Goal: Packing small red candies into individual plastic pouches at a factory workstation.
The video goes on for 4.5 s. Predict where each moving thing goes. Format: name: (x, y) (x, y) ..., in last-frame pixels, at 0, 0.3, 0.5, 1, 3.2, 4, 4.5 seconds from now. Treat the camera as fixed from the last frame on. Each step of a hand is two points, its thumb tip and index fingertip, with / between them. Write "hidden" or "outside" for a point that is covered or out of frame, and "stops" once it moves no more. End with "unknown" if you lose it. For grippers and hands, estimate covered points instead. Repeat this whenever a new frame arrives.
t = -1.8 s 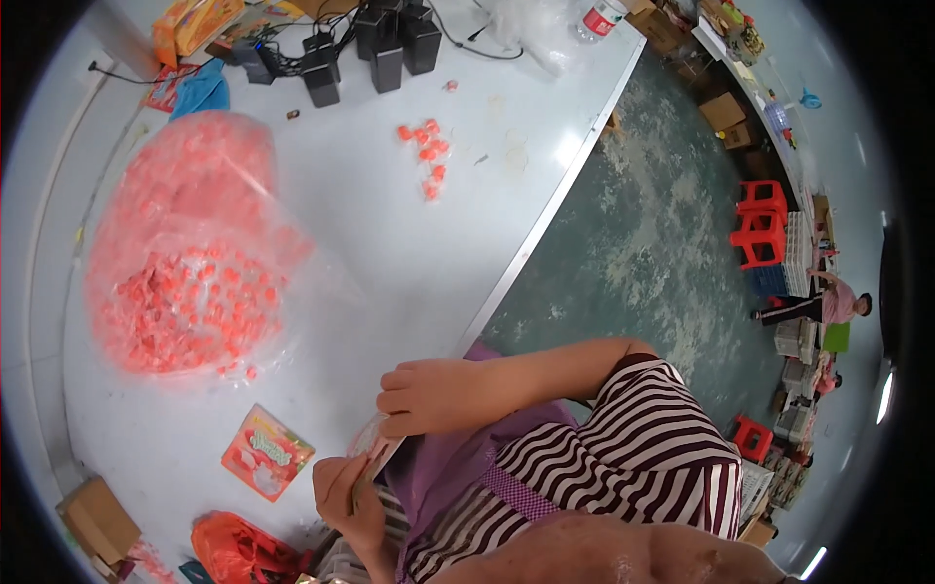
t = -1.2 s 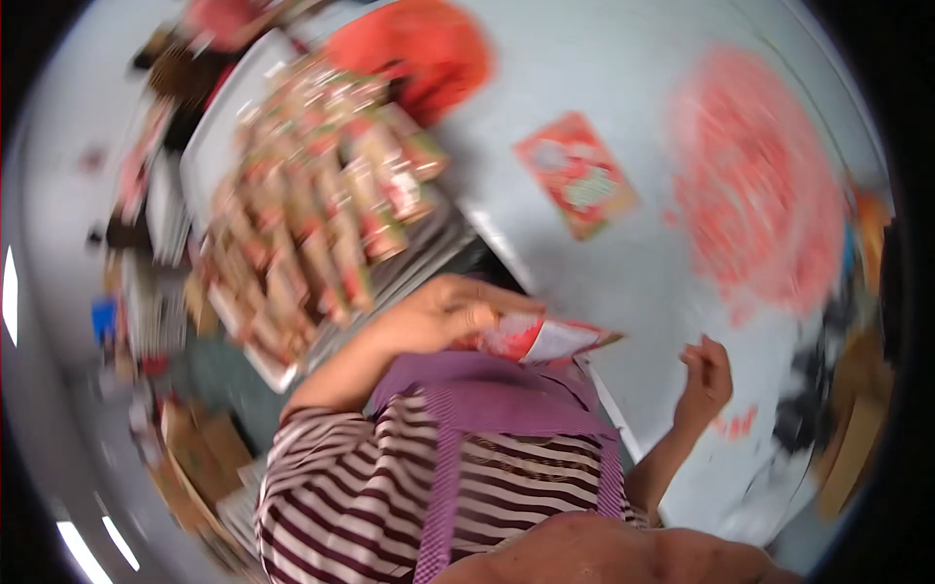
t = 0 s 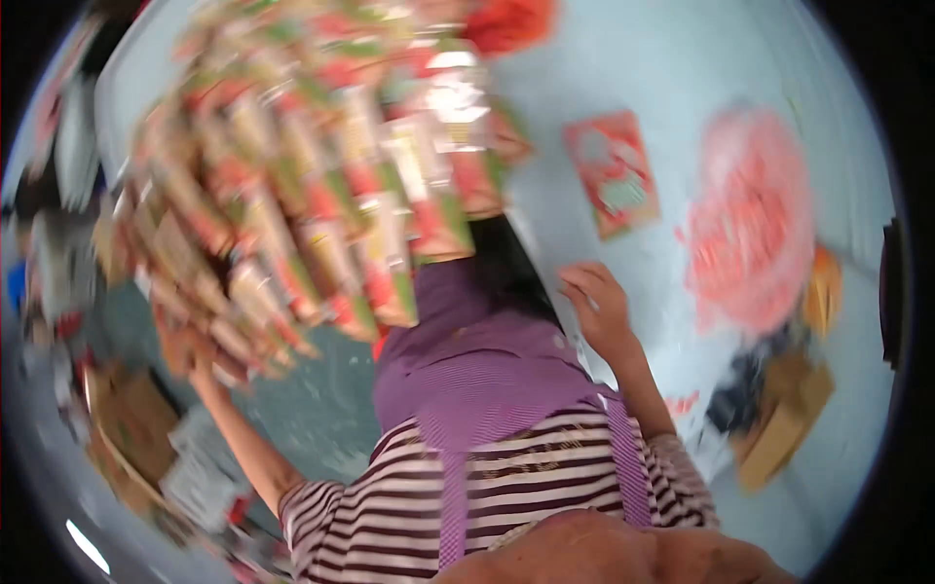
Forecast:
red printed candy pouch: (218, 335) (178, 329) (167, 323) (256, 358) stops
red printed candy pouch: (612, 174) (612, 174) (615, 183) (585, 176) (559, 222) (561, 216) (537, 221)
left hand: (203, 344)/(199, 336) (222, 322)/(191, 310) (208, 336)/(188, 314) (300, 285)/(239, 174) (582, 259)/(592, 249) (583, 255)/(590, 244) (560, 261)/(562, 250)
right hand: (569, 290)/(566, 276) (597, 264)/(619, 248) (628, 233)/(662, 239) (613, 208)/(637, 209) (731, 194)/(751, 192) (708, 267)/(716, 263) (664, 308)/(679, 304)

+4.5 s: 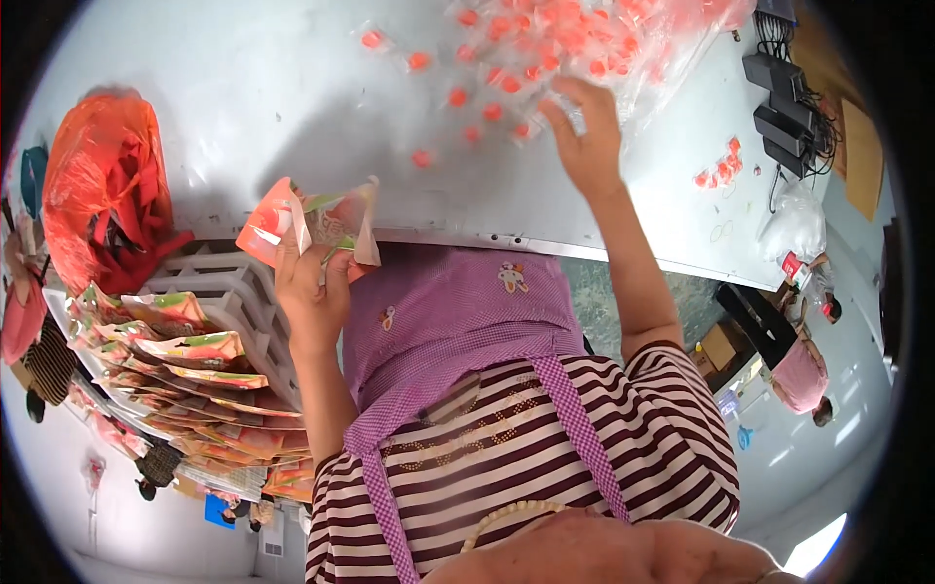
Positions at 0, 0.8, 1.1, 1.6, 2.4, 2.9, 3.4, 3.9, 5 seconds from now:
red printed candy pouch: (310, 229) (309, 242) (316, 240) (323, 239) (317, 248) (315, 250) (320, 248) (328, 244) (327, 246)
handful of wrapped red candies: hidden hidden hidden (500, 158) (451, 162) stops
left hand: (341, 255)/(326, 251) (341, 271)/(325, 267) (345, 270)/(331, 266) (350, 270)/(338, 265) (347, 274)/(334, 269) (343, 278)/(332, 273) (350, 278)/(338, 273) (358, 274)/(346, 269) (358, 278)/(345, 271)
right hand: (538, 110)/(548, 85) (442, 147)/(446, 112) (427, 169)/(426, 136) (488, 159)/(501, 129) (415, 93)/(418, 60) (398, 53)/(422, 14) (403, 108)/(409, 82) (483, 110)/(493, 89) (463, 49)/(480, 18)

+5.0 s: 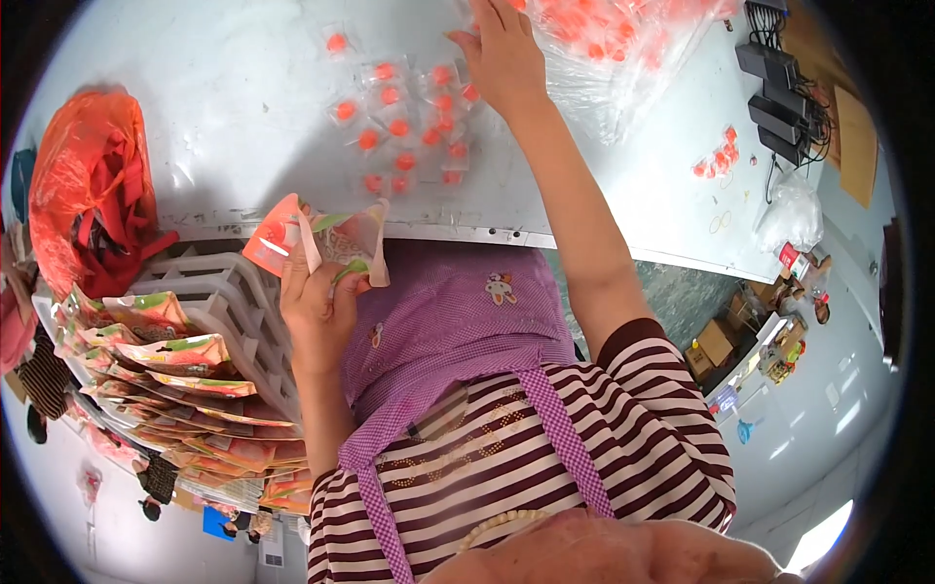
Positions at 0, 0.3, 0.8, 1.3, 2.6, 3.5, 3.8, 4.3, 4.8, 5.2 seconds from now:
red printed candy pouch: (317, 242) (315, 245) (310, 248) (301, 222) (297, 187) (360, 201) (326, 225) (253, 288) (276, 285) (272, 238)
handful of wrapped red candies: (447, 124) (447, 124) (442, 126) (428, 116) (397, 140) (363, 187) (348, 211) (270, 255) (293, 257) (276, 231)
handful of wrapped red candies: (375, 114) (375, 114) (375, 114) (375, 114) (375, 114) (375, 114) (375, 114) (383, 149) (384, 134) (377, 123)
left hand: (351, 277)/(336, 269) (347, 276)/(335, 270) (348, 282)/(330, 276) (345, 255)/(330, 242) (366, 178)/(373, 169) (378, 219)/(376, 222) (314, 295)/(314, 297) (226, 349)/(223, 346) (247, 351)/(252, 345) (275, 290)/(275, 287)
right hand: (458, 38)/(474, 7) (450, 77)/(458, 41) (449, 198)/(403, 153) (413, 145)/(397, 121) (390, 129)/(386, 126) (391, 294)/(377, 203) (431, 293)/(375, 188) (383, 204)/(341, 155) (374, 200)/(349, 165) (355, 140)/(362, 132)

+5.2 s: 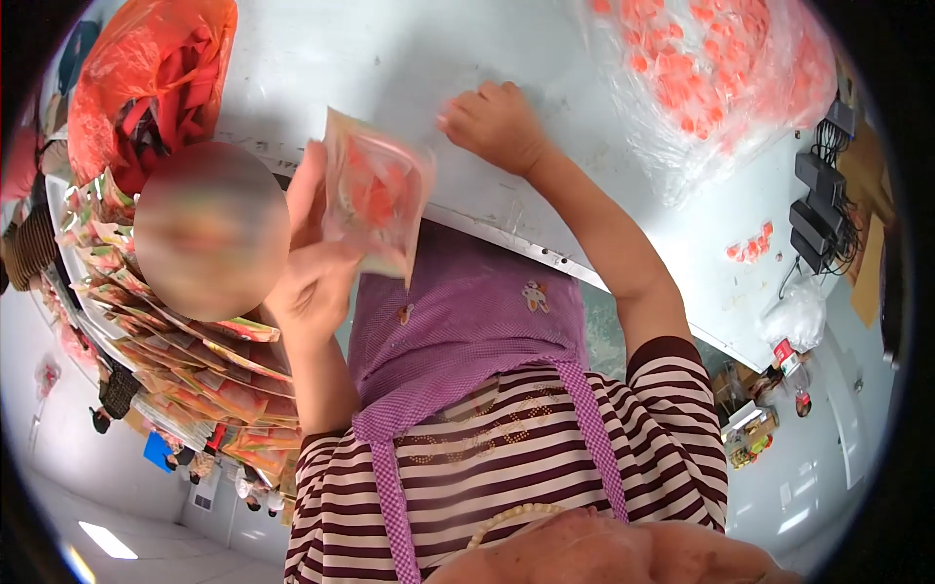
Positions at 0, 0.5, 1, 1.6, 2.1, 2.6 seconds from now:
red printed candy pouch: (374, 193) (459, 163) (505, 169) (500, 200) (527, 237) (525, 292)
handful of wrapped red candies: (470, 117) (594, 165) (626, 178) (585, 192) (599, 257) (539, 367)
left hand: (360, 246)/(359, 242) (444, 206)/(465, 206) (496, 199)/(512, 209) (513, 213)/(528, 218) (547, 237)/(553, 242) (508, 284)/(511, 296)
right hand: (446, 125)/(457, 120) (616, 136)/(583, 114) (622, 133)/(612, 132) (564, 170)/(613, 188) (603, 226)/(592, 216) (550, 380)/(549, 277)

